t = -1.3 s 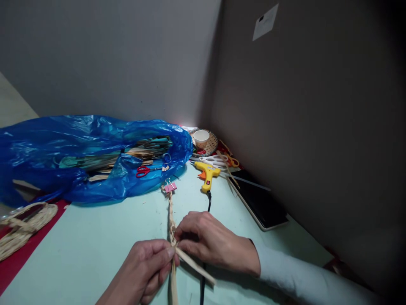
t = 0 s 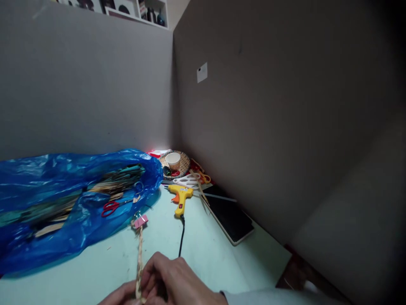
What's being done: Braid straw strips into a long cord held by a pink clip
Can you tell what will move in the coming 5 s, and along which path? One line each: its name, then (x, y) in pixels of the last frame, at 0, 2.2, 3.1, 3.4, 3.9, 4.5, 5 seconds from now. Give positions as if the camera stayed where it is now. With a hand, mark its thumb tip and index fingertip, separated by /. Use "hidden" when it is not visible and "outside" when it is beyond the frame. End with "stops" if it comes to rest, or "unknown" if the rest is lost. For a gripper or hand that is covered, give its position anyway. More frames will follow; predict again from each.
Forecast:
braided straw cord: (140, 264) hidden (138, 279) (137, 275) stops
single straw strip: (203, 194) (163, 198) outside outside outside (156, 295) outside
right hand: outside/(141, 287) (172, 204)/(171, 209) outside outside outside (168, 293)/outside outside

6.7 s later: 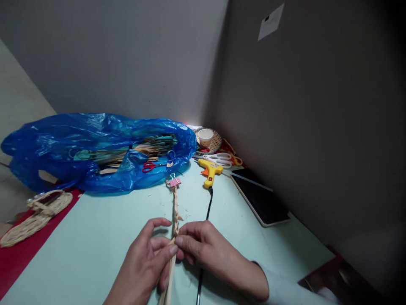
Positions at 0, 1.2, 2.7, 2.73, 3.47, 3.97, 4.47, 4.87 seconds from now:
right hand: (178, 237)/(182, 257) (180, 248)/(176, 264) (177, 282)/(173, 279) (175, 281)/(175, 275) (177, 242)/(188, 270) (177, 247)/(194, 272) (179, 249)/(177, 278) (181, 254)/(178, 284)

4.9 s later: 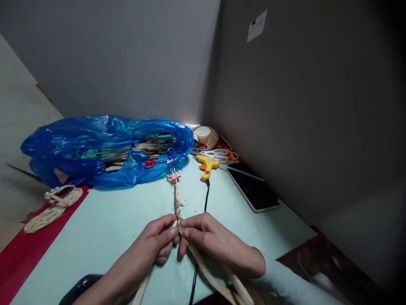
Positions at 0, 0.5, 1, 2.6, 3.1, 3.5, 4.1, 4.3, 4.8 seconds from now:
left hand: (186, 223)/(183, 233) (184, 223)/(175, 241) (179, 223)/(180, 230) unknown
right hand: (180, 232)/(178, 255) (193, 231)/(193, 236) (178, 252)/(173, 246) (179, 233)/(180, 252) (189, 232)/(189, 246) (187, 254)/(178, 248) (178, 231)/(176, 236) (178, 234)/(182, 250) (182, 239)/(198, 253)

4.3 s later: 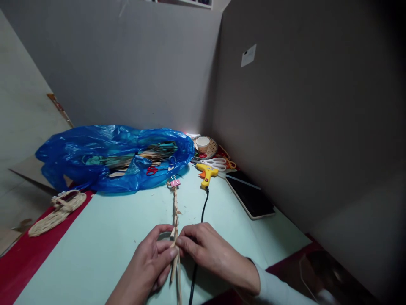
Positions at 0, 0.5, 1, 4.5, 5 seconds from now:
left hand: (184, 240)/(176, 231) (178, 264)/(185, 255) (173, 254)/(177, 240) unknown
right hand: (179, 238)/(182, 255) (182, 242)/(197, 256) (184, 241)/(188, 261) (172, 175)/(176, 180) (172, 176)/(179, 180)

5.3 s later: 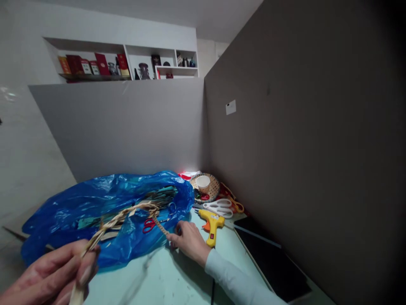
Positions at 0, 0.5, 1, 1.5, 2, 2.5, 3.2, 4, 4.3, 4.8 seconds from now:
braided straw cord: (130, 212) (171, 190) (190, 195) (190, 193) (194, 197) (180, 187) (188, 195) (192, 200) (191, 197) (191, 203)
right hand: (170, 236)/(175, 238) (176, 211)/(176, 220) (183, 219)/(182, 224) (186, 217)/(188, 226) (183, 224)/(184, 231) (186, 218)/(187, 227) (185, 217)/(185, 218) (184, 214)/(186, 223) (183, 217)/(185, 226) (184, 218)/(186, 227)

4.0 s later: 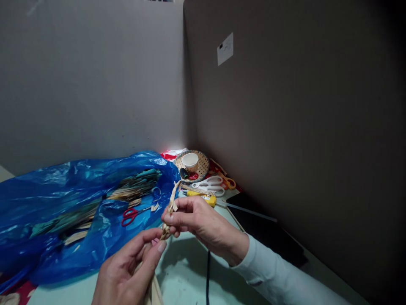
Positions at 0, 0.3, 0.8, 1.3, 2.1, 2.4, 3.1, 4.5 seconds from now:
braided straw cord: (174, 190) (172, 185) (174, 191) (169, 193) (182, 199) (167, 197) (139, 188) (149, 190)
left hand: (171, 239)/(166, 231) (173, 229)/(174, 227) (171, 235)/(167, 233) (173, 235)/(168, 232) (178, 260)/(177, 255) (171, 270)/(171, 263) (151, 250)/(148, 245) (149, 249)/(150, 243)
right hand: (161, 217)/(167, 223) (160, 220)/(166, 227) (163, 218)/(168, 226) (158, 222)/(173, 231) (178, 186)/(176, 199) (160, 188)/(160, 190) (169, 230)/(168, 236) (146, 249)/(149, 250)

